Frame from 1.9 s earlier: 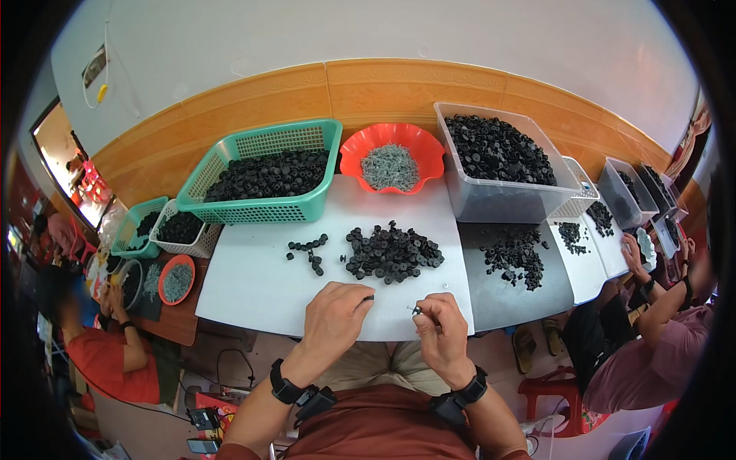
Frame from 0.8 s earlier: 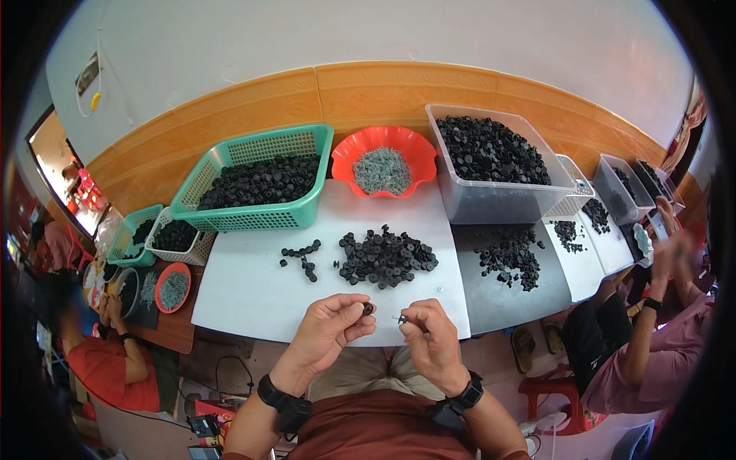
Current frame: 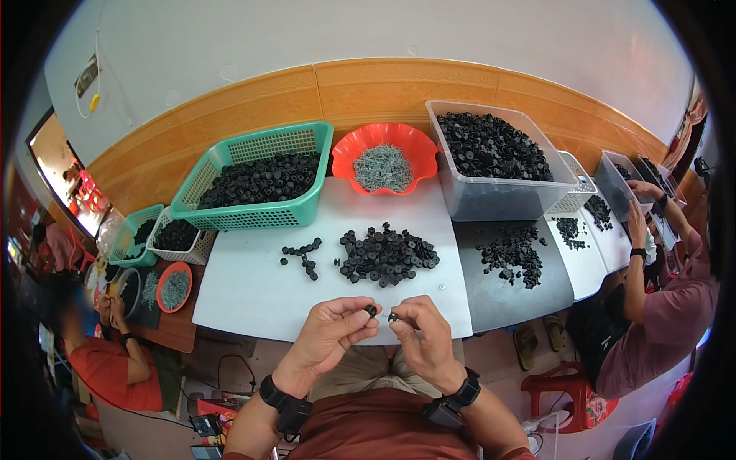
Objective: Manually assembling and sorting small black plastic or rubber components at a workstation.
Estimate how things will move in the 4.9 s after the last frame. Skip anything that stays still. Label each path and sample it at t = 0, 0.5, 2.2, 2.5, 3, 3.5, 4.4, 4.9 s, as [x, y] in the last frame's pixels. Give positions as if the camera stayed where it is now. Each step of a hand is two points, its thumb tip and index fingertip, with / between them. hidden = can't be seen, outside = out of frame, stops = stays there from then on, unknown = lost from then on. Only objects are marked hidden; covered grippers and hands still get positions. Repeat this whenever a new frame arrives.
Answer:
small black round cap: [370, 310] [369, 311] [379, 319] [384, 322] [388, 325] [389, 337] [394, 336] [398, 334]
small black disc with metal pin: [392, 317] [382, 315] [384, 321] [387, 323] [390, 326] [391, 337] hidden hidden
left hand: [359, 312]/[369, 299] [356, 310]/[364, 300] [369, 319]/[376, 312] [375, 325]/[382, 316] [381, 328]/[385, 322] [382, 336]/[373, 320] [386, 336]/[377, 325] [390, 333]/[385, 323]
right hand: [390, 322]/[394, 310] [381, 321]/[385, 308] [385, 326]/[388, 315] [389, 328]/[391, 320] [387, 333]/[388, 319] [386, 349]/[381, 329] [387, 346]/[383, 332] [390, 345]/[388, 330]

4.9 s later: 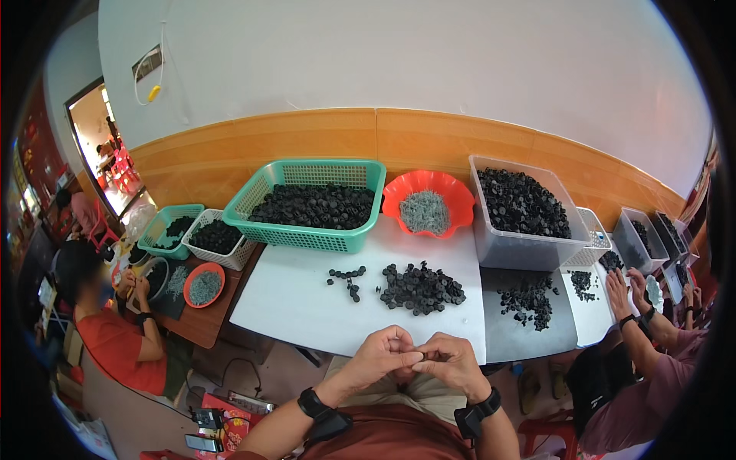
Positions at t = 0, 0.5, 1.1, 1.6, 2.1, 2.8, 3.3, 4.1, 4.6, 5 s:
large pile of black plastic parts: [421, 289] [421, 289] [421, 289] [421, 289] [421, 289] [421, 289] [422, 288] [429, 289] [435, 286] [439, 284]
small cluster of black plastic caps: [348, 279] [348, 279] [348, 279] [348, 279] [348, 279] [367, 293] hidden hidden hidden hidden
left hand: [415, 354]/[411, 346] [418, 352]/[414, 345] [412, 344]/[409, 339] [310, 221]/[304, 217] [330, 284]/[317, 261] [379, 306]/[369, 265] [395, 308]/[384, 271] [420, 324]/[410, 261] [427, 319]/[421, 265] [427, 312]/[422, 263]
right hand: [413, 365]/[413, 352] [413, 363]/[414, 351] [424, 353]/[420, 343] [423, 352]/[421, 345] [425, 352]/[423, 346] [425, 355]/[422, 349] [423, 355]/[421, 348] stops

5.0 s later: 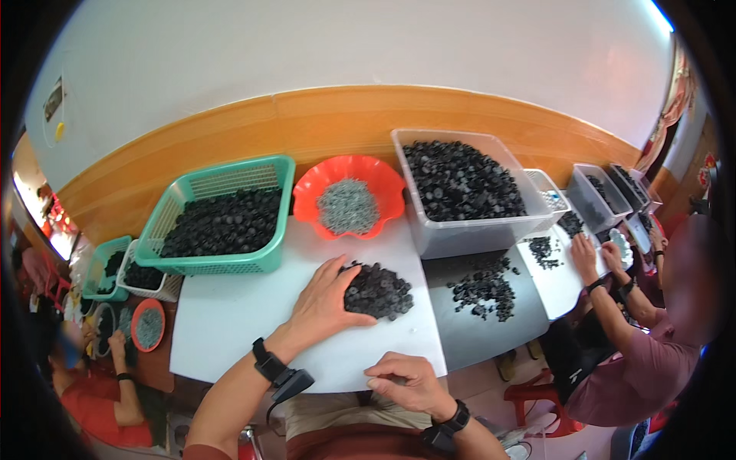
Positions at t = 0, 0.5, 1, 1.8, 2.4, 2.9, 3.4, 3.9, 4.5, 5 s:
large pile of black plastic parts: [376, 291] [372, 292] [372, 291] [372, 291] [372, 291] [372, 291] [372, 291] [363, 294] stops
left hand: [371, 323]/[354, 268] [371, 324]/[353, 269] [368, 304]/[349, 269] [370, 303]/[351, 276] [366, 298]/[352, 277] [365, 293]/[352, 273] [364, 289]/[351, 271] [359, 281]/[351, 269] stops
right hand: [369, 382]/[364, 372] [370, 380]/[366, 372] [414, 335]/[416, 321] [475, 215]/[491, 172] [476, 211]/[483, 177] [485, 208]/[487, 176] [412, 295]/[417, 265] [362, 322]/[369, 268] [360, 316]/[364, 280] [360, 312]/[364, 287]

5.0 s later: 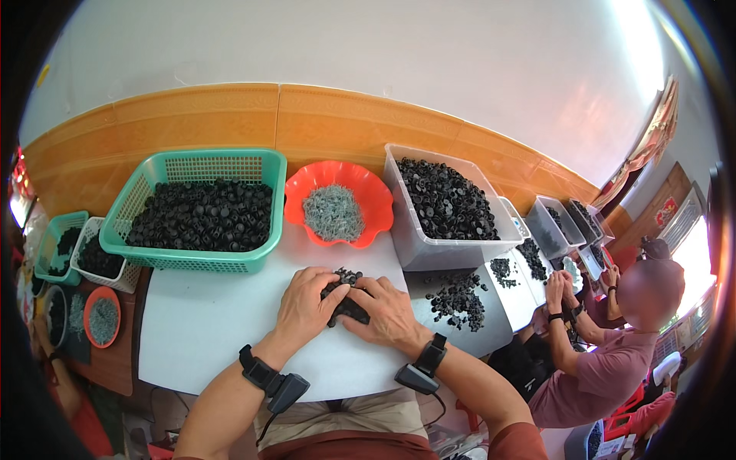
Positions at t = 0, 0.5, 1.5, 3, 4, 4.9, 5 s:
handful of black plastic parts: hidden hidden hidden [373, 290] [476, 154] hidden hidden
right hand: [344, 318]/[349, 294] [347, 317]/[351, 292] [352, 311]/[354, 291] [356, 293]/[358, 279] [468, 158]/[471, 155] [455, 195]/[453, 187] [419, 249]/[416, 234]

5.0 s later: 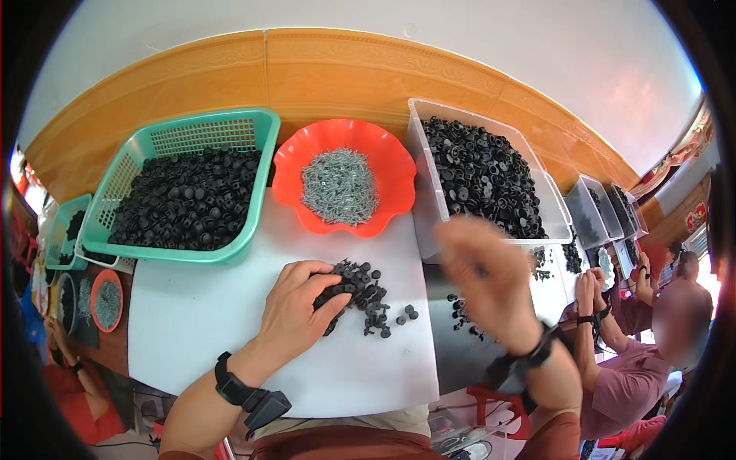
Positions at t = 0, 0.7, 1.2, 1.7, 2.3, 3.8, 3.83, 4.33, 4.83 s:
large pile of black plastic parts: [358, 293] [349, 297] [342, 299] [345, 305] [343, 308] [333, 300] [334, 299] [357, 311] [357, 311]
handful of black plastic parts: hidden hidden hidden hidden hidden [352, 301] [353, 300] [423, 228] [521, 128]
left hand: [344, 300]/[335, 281] [340, 285]/[335, 266] [334, 277]/[328, 256] [336, 282]/[335, 270] [335, 281]/[333, 272] [333, 279]/[331, 272] [332, 278]/[330, 271] [329, 278]/[330, 273] [338, 289]/[334, 281]
right hand: [447, 253]/[446, 233] [344, 345]/[349, 270] [332, 323]/[333, 284] [340, 320]/[334, 295] [337, 319]/[338, 297] [344, 303]/[342, 288] [345, 303]/[342, 288] [405, 231]/[407, 215] [510, 130]/[515, 129]

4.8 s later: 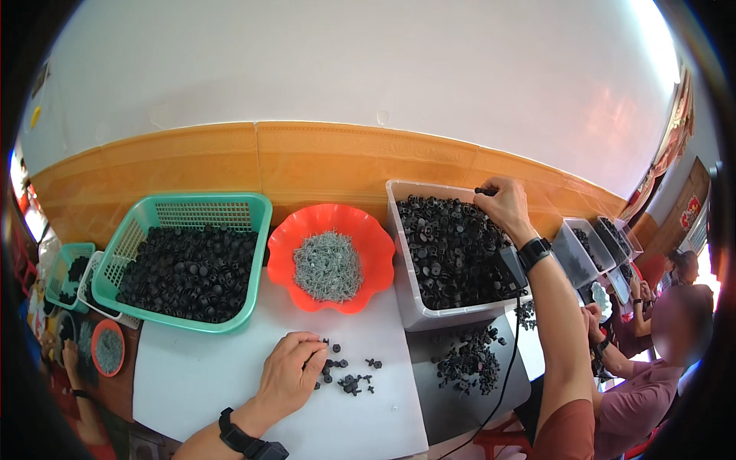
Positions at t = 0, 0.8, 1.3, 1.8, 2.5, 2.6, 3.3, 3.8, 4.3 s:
large pile of black plastic parts: [345, 375] [345, 375] [322, 372] [306, 369] [303, 372] [304, 372] [312, 367] [353, 376] [353, 376]
handful of black plastic parts: hidden hidden hidden hidden hidden hidden [317, 355] [399, 278] [473, 206]
left hand: [325, 355]/[322, 348] [323, 350]/[321, 343] [311, 338]/[314, 330] [285, 321]/[302, 315] [284, 320]/[304, 320] [284, 320]/[304, 320] [292, 323]/[307, 325] [294, 330]/[305, 333] [303, 339]/[310, 340]
right hand: [477, 196]/[483, 193] [417, 335]/[418, 320] [317, 399]/[324, 342] [295, 394]/[294, 345] [297, 381]/[302, 363] [301, 380]/[305, 362] [309, 359]/[323, 354] [372, 274]/[391, 272] [468, 204]/[482, 205]

